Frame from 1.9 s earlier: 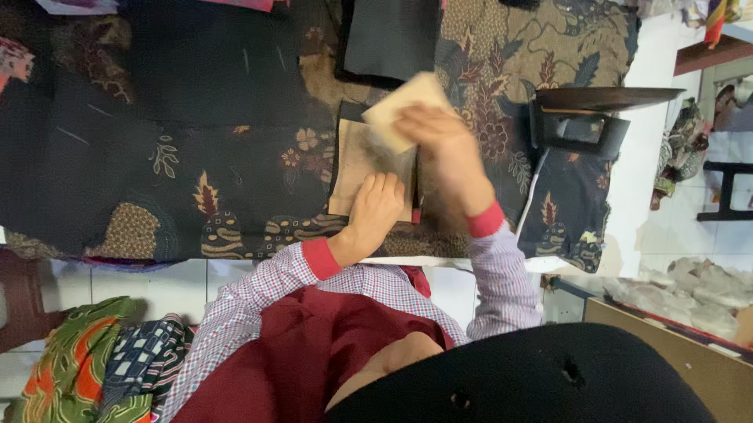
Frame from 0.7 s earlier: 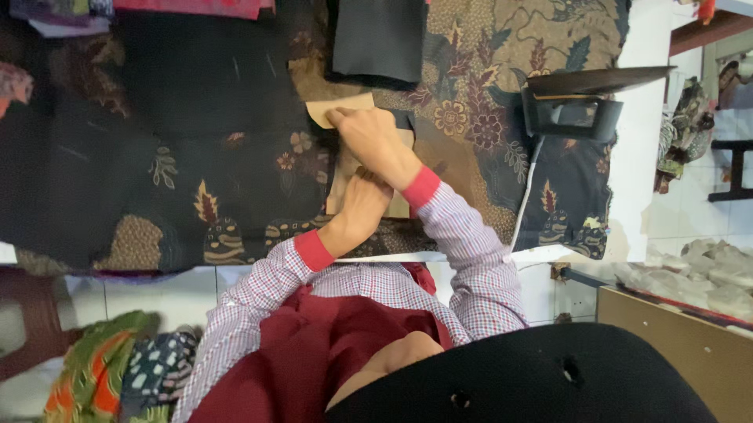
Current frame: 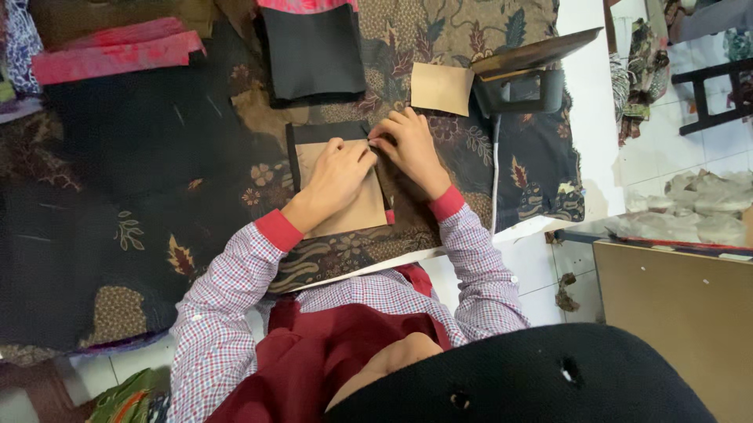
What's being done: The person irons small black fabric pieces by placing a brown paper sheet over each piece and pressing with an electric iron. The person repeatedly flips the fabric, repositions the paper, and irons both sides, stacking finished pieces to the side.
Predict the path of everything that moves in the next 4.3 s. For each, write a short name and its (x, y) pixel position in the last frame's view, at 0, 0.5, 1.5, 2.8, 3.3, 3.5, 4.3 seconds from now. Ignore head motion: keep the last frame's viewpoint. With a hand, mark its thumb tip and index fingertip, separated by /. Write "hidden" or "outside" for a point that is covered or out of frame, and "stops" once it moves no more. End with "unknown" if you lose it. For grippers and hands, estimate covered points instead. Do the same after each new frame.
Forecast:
grey electric iron: (525, 74) (525, 74) (525, 74) (427, 164) (414, 165) stops
left hand: (360, 173)/(372, 162) (366, 177)/(375, 166) (368, 176)/(375, 160) (363, 188)/(373, 168) (313, 164)/(314, 158) (282, 163)/(270, 157) (296, 176)/(294, 156)
right hand: (374, 143)/(376, 136) (372, 132)/(375, 122) (382, 150)/(375, 122) (407, 149)/(435, 136) (390, 152)/(417, 126) (342, 163)/(352, 125) (305, 139)/(308, 136)

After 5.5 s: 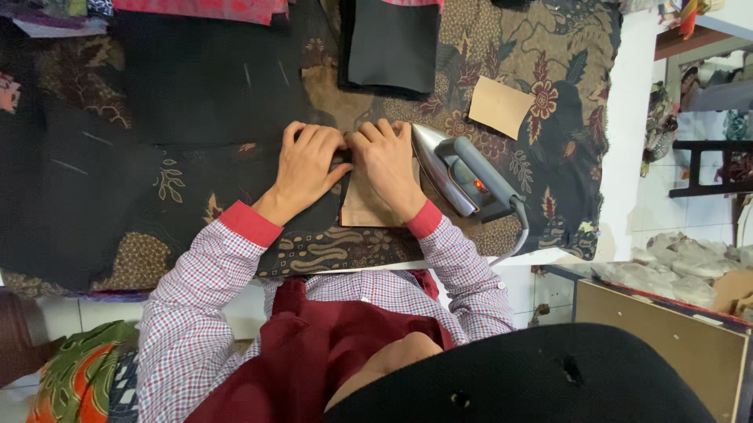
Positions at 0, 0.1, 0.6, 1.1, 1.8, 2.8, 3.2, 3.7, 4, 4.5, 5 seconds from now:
grey electric iron: (461, 173) (461, 173) (458, 174) (437, 149) (414, 136) (423, 133) (425, 133) (430, 133) (430, 133) (430, 130) (418, 133)
left hand: (347, 167)/(342, 143) (347, 166)/(340, 135) (347, 168)/(346, 144) (348, 166)/(347, 144) (344, 158)/(344, 149) (347, 136)/(349, 132) (349, 138)/(351, 135) (353, 143)/(344, 139) (345, 149)/(349, 143) (350, 148)/(346, 146) (322, 142)/(328, 135)
right hand: (357, 149)/(350, 134) (354, 153)/(349, 138) (440, 154)/(471, 132) (409, 138)/(446, 133) (383, 136)/(419, 123) (381, 135)/(415, 119) (381, 134)/(415, 118) (382, 132)/(416, 117) (381, 133)/(415, 118) (378, 132)/(411, 115) (368, 147)/(390, 123)

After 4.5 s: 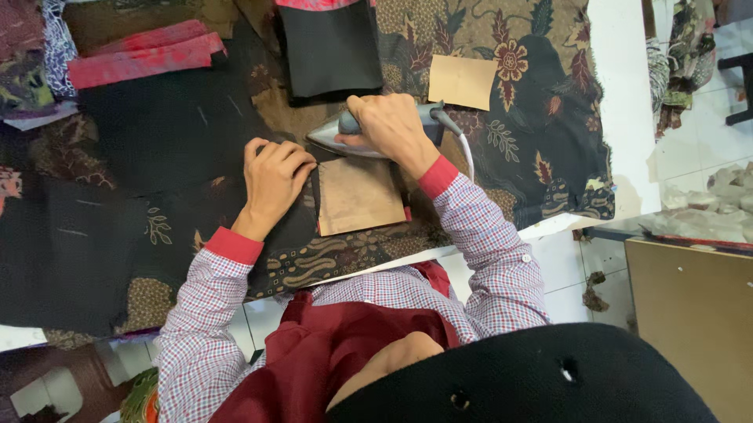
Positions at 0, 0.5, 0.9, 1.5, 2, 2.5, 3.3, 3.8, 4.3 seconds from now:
small tan paper card: (461, 81) (461, 81) (461, 81) (461, 81) (465, 76) (368, 144) (330, 151) (374, 147) (432, 148)
grey electric iron: (374, 129) (361, 137) (384, 150) (565, 57) (555, 72) stops
left hand: (313, 162)/(309, 162) (284, 163)/(287, 156) (303, 169)/(316, 149) (319, 178)/(316, 167) (332, 195)/(322, 167) (332, 200)/(321, 167) (312, 188)/(292, 152) (300, 174)/(312, 157) (303, 171)/(313, 156)
right hand: (338, 140)/(366, 116) (333, 157)/(349, 129) (356, 165)/(379, 142) (585, 69)/(593, 57) (448, 99)/(451, 62) (369, 162)/(347, 134) (335, 171)/(312, 144) (383, 163)/(367, 140) (384, 231)/(368, 219)

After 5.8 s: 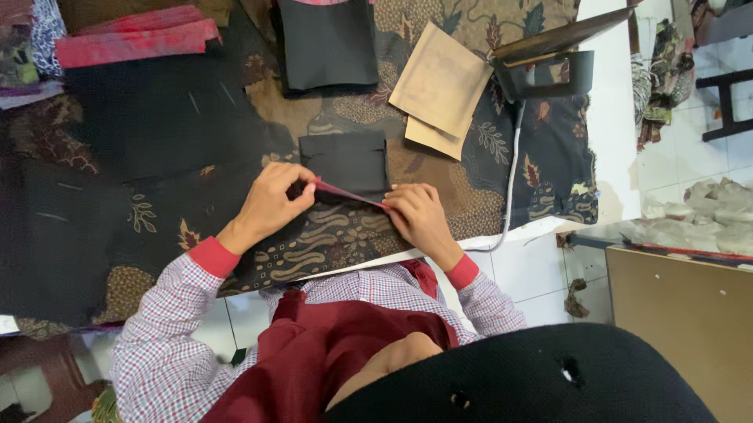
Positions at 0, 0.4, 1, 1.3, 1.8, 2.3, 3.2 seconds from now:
black fabric piece with pink trim: (345, 169) (342, 96) (331, 36) (331, 35) (332, 33) (329, 13) (324, 37)
left hand: (312, 188)/(309, 181) (291, 66)/(289, 67) outside (279, 16)/outside (300, 93)/(293, 81) (306, 56)/(299, 49) (278, 73)/(288, 49)
right hand: (386, 210)/(386, 201) (400, 77)/(400, 69) outside (379, 18)/(393, 10) (381, 84)/(387, 74) (378, 43)/(376, 29) (395, 46)/(401, 44)

